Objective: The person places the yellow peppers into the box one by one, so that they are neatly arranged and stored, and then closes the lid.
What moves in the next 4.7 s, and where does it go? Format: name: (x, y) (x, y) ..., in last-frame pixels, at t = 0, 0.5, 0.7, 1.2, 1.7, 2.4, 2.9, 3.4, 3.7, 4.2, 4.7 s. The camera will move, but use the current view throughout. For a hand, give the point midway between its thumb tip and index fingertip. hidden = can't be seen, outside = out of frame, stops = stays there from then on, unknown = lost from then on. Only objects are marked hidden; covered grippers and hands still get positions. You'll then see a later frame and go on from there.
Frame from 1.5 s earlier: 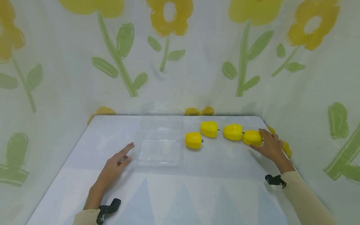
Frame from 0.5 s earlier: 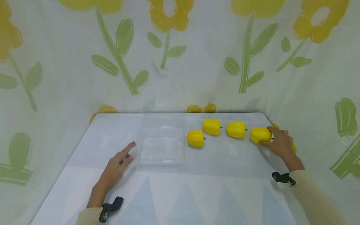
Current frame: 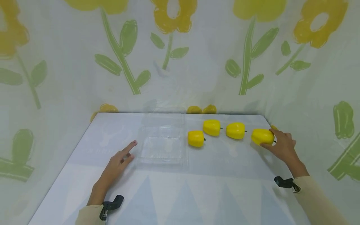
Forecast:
yellow bell pepper: (262, 137) (263, 138) (263, 139) (261, 138) (256, 137) (250, 135) (244, 133) (238, 133) (234, 133) (227, 131) (220, 132)
right hand: (265, 137) (267, 138) (266, 139) (264, 138) (259, 137) (252, 136) (247, 134) (240, 134) (236, 133) (230, 133) (223, 132)

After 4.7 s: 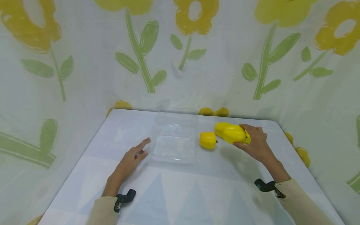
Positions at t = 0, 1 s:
yellow bell pepper: (234, 134) (221, 133)
right hand: (237, 135) (223, 134)

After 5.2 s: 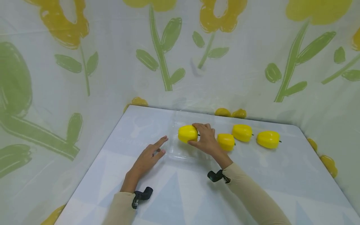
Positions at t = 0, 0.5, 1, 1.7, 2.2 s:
yellow bell pepper: (188, 134) (184, 134) (181, 134) stops
right hand: (189, 134) (185, 134) (182, 134) (182, 135) (187, 134)

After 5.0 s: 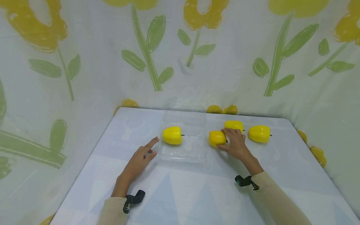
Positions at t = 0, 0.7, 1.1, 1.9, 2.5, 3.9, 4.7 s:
yellow bell pepper: (217, 139) (219, 139) (220, 138) (219, 135) (214, 134) (205, 131) (199, 132)
right hand: (219, 139) (220, 139) (222, 137) (221, 135) (216, 134) (207, 131) (200, 132)

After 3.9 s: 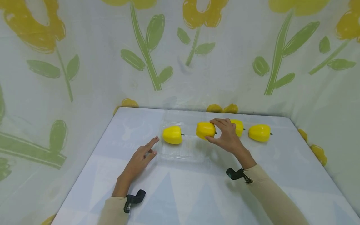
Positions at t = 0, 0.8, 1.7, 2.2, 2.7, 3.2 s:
yellow bell pepper: (205, 131) (198, 132) (195, 136) stops
right hand: (207, 131) (200, 131) (196, 135) (195, 135) (194, 136) (207, 133)

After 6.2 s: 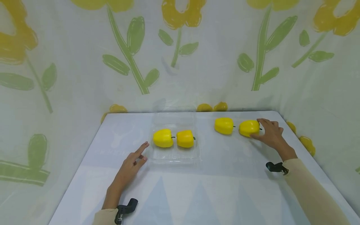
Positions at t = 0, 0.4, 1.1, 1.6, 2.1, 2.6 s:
yellow bell pepper: (249, 128) (249, 129) (246, 129) (236, 130) (224, 131) (209, 133)
right hand: (253, 128) (253, 127) (251, 128) (241, 130) (228, 131) (213, 133)

